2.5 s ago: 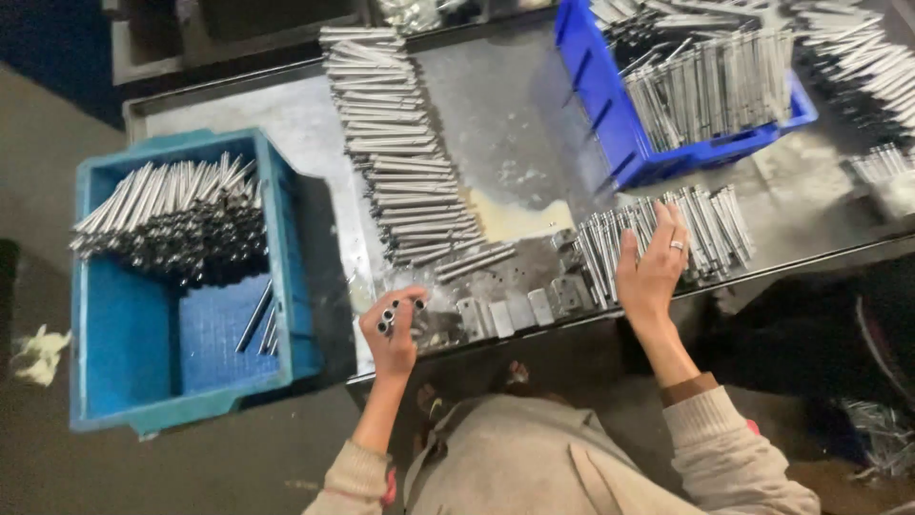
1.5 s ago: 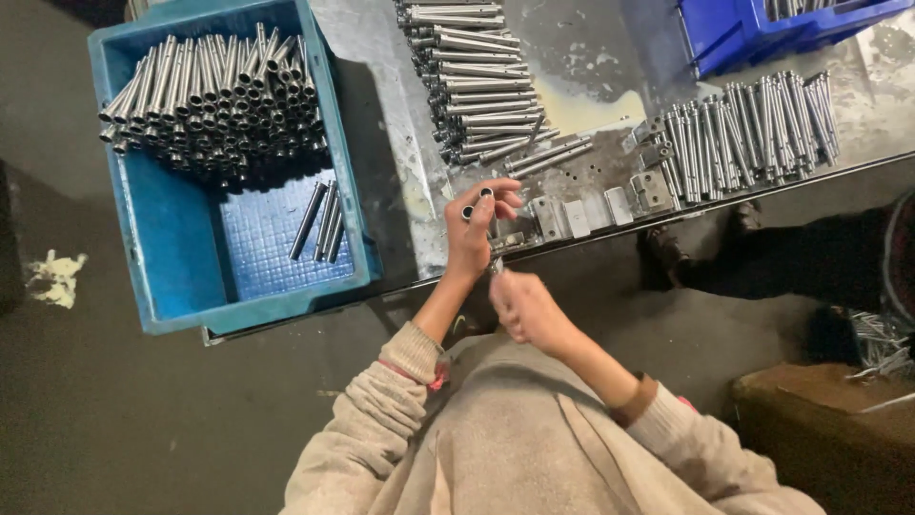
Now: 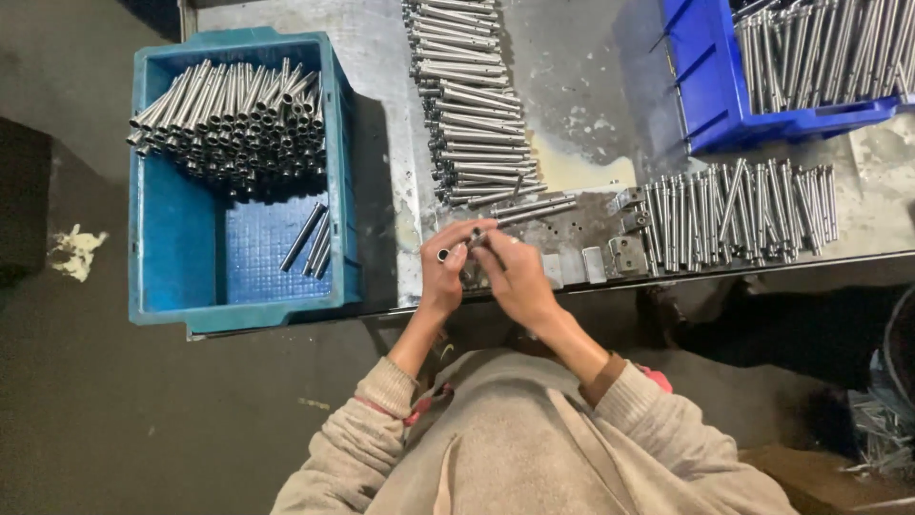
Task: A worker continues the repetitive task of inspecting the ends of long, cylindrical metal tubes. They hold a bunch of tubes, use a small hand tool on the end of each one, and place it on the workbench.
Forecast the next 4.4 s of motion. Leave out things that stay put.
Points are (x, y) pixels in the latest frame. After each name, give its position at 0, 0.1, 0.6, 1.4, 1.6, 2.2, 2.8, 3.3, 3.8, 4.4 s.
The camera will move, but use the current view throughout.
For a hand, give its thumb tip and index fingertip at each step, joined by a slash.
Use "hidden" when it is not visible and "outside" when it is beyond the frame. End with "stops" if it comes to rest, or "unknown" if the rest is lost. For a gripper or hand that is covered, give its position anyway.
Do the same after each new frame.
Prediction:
steel tube: (478, 237) (525, 243) (482, 333) (478, 333) (478, 334) (478, 335) (472, 330) (578, 274) (575, 266) (627, 273)
left hand: (463, 243)/(492, 222) (459, 238)/(490, 223) (443, 242)/(490, 233) (450, 241)/(481, 225) (449, 239)/(474, 219) (449, 238)/(472, 221) (448, 237)/(466, 217) stops
right hand: (482, 252)/(480, 249) (511, 256)/(503, 265) (479, 302)/(467, 323) (473, 291)/(471, 324) (469, 296)/(473, 329) (475, 302)/(460, 321) (450, 342)/(461, 353) (554, 280)/(552, 273) (547, 271)/(550, 269) (597, 273)/(598, 266)

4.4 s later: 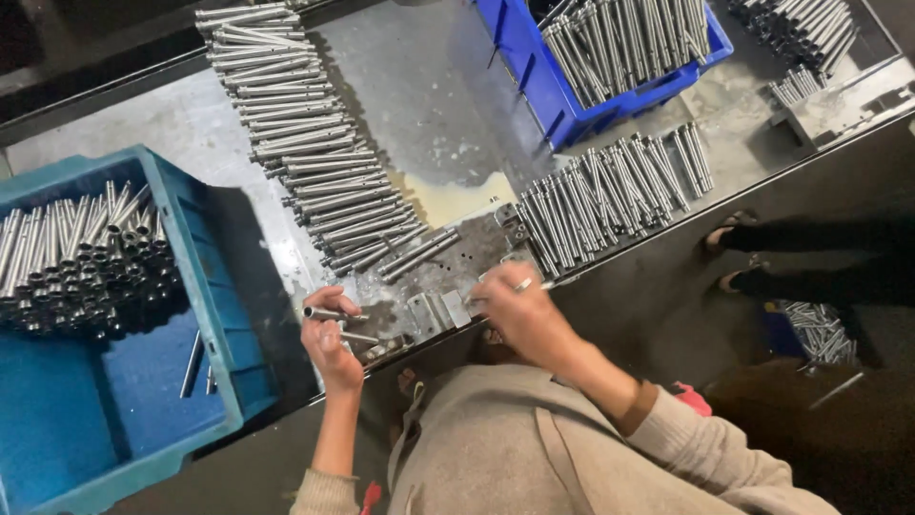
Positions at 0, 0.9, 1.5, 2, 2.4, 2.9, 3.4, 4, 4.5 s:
bunch of steel tubes: (333, 318) (333, 343) (332, 339) (341, 342) (349, 350) (341, 349) hidden hidden hidden
steel tube: hidden (390, 384) (388, 387) (386, 405) (467, 321) (580, 217) hidden hidden hidden
steel tube: hidden hidden hidden hidden hidden hidden (379, 301) (383, 401) (390, 404)
left hand: (326, 324)/(337, 295) (306, 328)/(351, 291) (310, 318)/(369, 307) (322, 309)/(367, 300) (321, 314)/(363, 300) (304, 326)/(358, 300) (325, 346)/(356, 277) (304, 329)/(369, 293) (308, 321)/(375, 293)
right hand: (483, 301)/(481, 294) (387, 370)/(379, 392) (382, 371)/(382, 402) (392, 407)/(370, 396) (434, 328)/(437, 322) (555, 210)/(578, 181) (380, 317)/(374, 322) (371, 369)/(365, 399) (371, 358)/(375, 391)

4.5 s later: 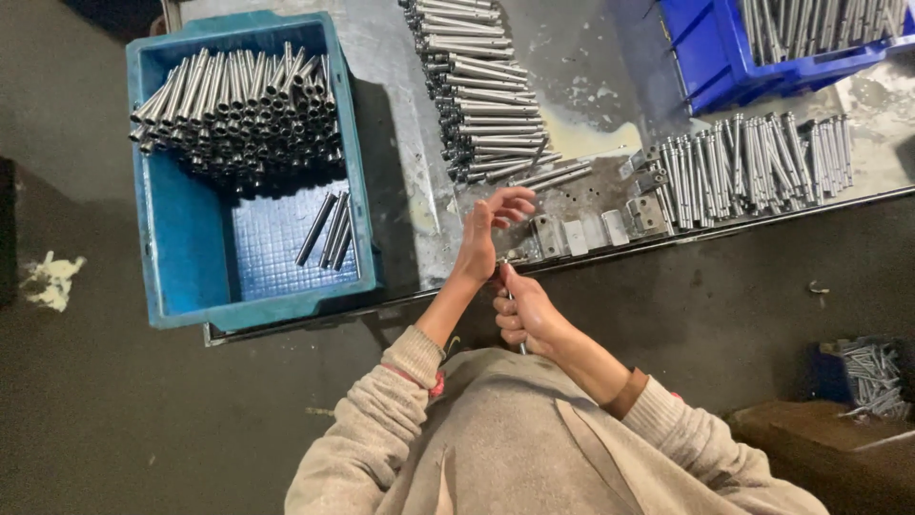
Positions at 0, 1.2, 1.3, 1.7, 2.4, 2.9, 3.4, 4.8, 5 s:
bunch of steel tubes: (327, 230) (327, 230) (327, 230) (327, 230) (327, 233) (297, 200) (502, 210) (497, 224) (508, 211)
steel tube: (515, 306) (617, 253) (678, 210) (722, 173) hidden hidden hidden hidden hidden
steel tube: hidden hidden hidden hidden hidden hidden hidden (597, 259) (601, 238)
left hand: (478, 200)/(533, 196) (481, 198)/(509, 198) (486, 196)/(506, 198) (409, 208)/(409, 201) (338, 230)/(323, 205) (316, 203)/(305, 194) (531, 207)/(515, 198) (524, 203)/(523, 206) (532, 205)/(522, 192)
right hand: (506, 260)/(502, 291) (592, 256)/(584, 245) (658, 206)/(655, 190) (700, 179)/(730, 144) (663, 209)/(653, 201) (643, 222)/(631, 221) (534, 238)/(526, 202) (578, 259)/(569, 249) (576, 252)/(572, 243)

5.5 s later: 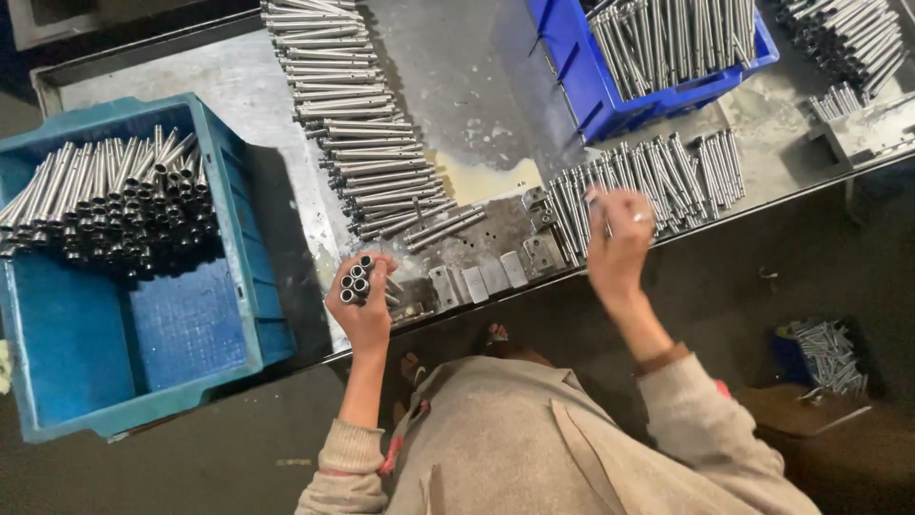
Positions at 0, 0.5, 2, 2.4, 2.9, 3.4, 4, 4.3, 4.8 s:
bunch of steel tubes: (360, 282) (351, 289) (355, 292) (360, 288) (356, 292) (333, 283) (352, 277) (369, 284) (356, 277)
steel tube: hidden (407, 256) (497, 293) (501, 312) hidden hidden hidden hidden hidden
steel tube: hidden hidden hidden hidden hidden (413, 367) (412, 362) (410, 363) (482, 312)
left hand: (383, 263)/(384, 260) (390, 271)/(396, 260) (353, 278)/(373, 269) (361, 275)/(380, 269) (355, 277)/(393, 276) (351, 271)/(378, 257) (351, 271)/(393, 257) (361, 274)/(401, 261) (365, 272)/(392, 256)
right hand: (580, 218)/(587, 200) (408, 274)/(410, 272) (461, 304)/(467, 298) (475, 319)/(475, 311) (490, 235)/(495, 214) (405, 335)/(402, 360) (398, 323)/(398, 351) (397, 320)/(399, 349) (460, 317)/(451, 308)

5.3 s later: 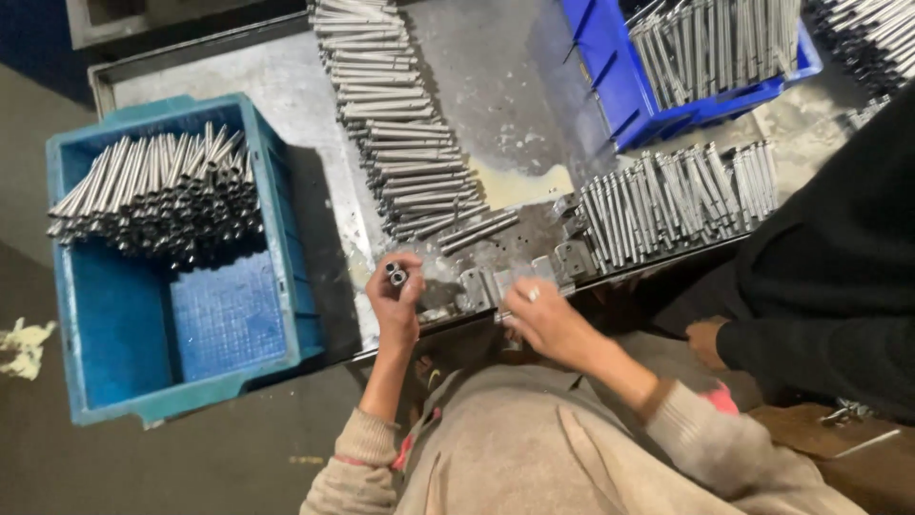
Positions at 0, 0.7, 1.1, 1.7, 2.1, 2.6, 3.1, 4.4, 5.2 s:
steel tube: hidden (434, 293) (440, 365) (443, 365) (441, 361) (443, 362) (505, 173) hidden hidden
steel tube: hidden hidden hidden hidden hidden hidden hidden (441, 364) (515, 281)
left hand: (418, 271)/(419, 261) (433, 275)/(420, 284) (377, 275)/(410, 293) (392, 281)/(414, 270) (393, 273)/(410, 256) (393, 275)/(411, 257) (378, 263)/(416, 265) (381, 270)/(419, 273) (394, 273)/(427, 276)
right hand: (504, 314)/(506, 309) (430, 301)/(426, 297) (428, 327)/(423, 354) (433, 319)/(428, 345) (433, 318)/(426, 346) (435, 322)/(427, 346) (497, 184)/(490, 171) (434, 333)/(427, 355) (493, 296)/(491, 287)

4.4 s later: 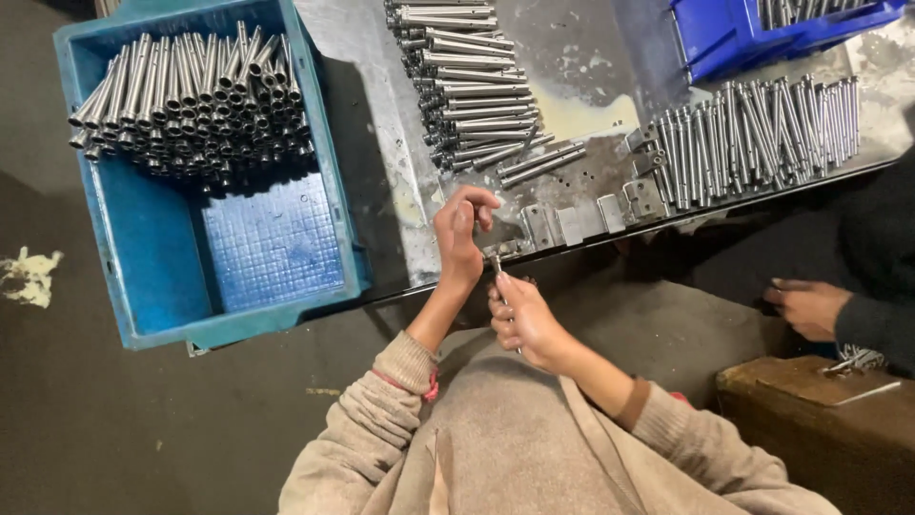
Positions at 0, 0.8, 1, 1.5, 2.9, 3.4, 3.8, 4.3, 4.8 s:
bunch of steel tubes: (475, 226) (486, 211) (486, 217) (482, 216) hidden hidden hidden hidden hidden
steel tube: (508, 303) (592, 220) (592, 216) (586, 224) hidden hidden hidden hidden hidden
steel tube: hidden hidden hidden hidden (504, 219) (518, 282) (507, 297) (505, 300) (515, 312)
left hand: (465, 199)/(498, 205) (479, 202)/(506, 209) (478, 203)/(501, 207) (474, 202)/(496, 205) (519, 205)/(506, 176) (451, 199)/(497, 181) (441, 196)/(495, 180) stops
right hand: (500, 272)/(492, 294) (567, 235)/(565, 226) (557, 226)/(564, 222) (555, 232)/(565, 227) (499, 222)/(498, 222) (513, 275)/(496, 292) (499, 267)/(487, 290) (496, 260)/(503, 293) (514, 312)/(501, 305)

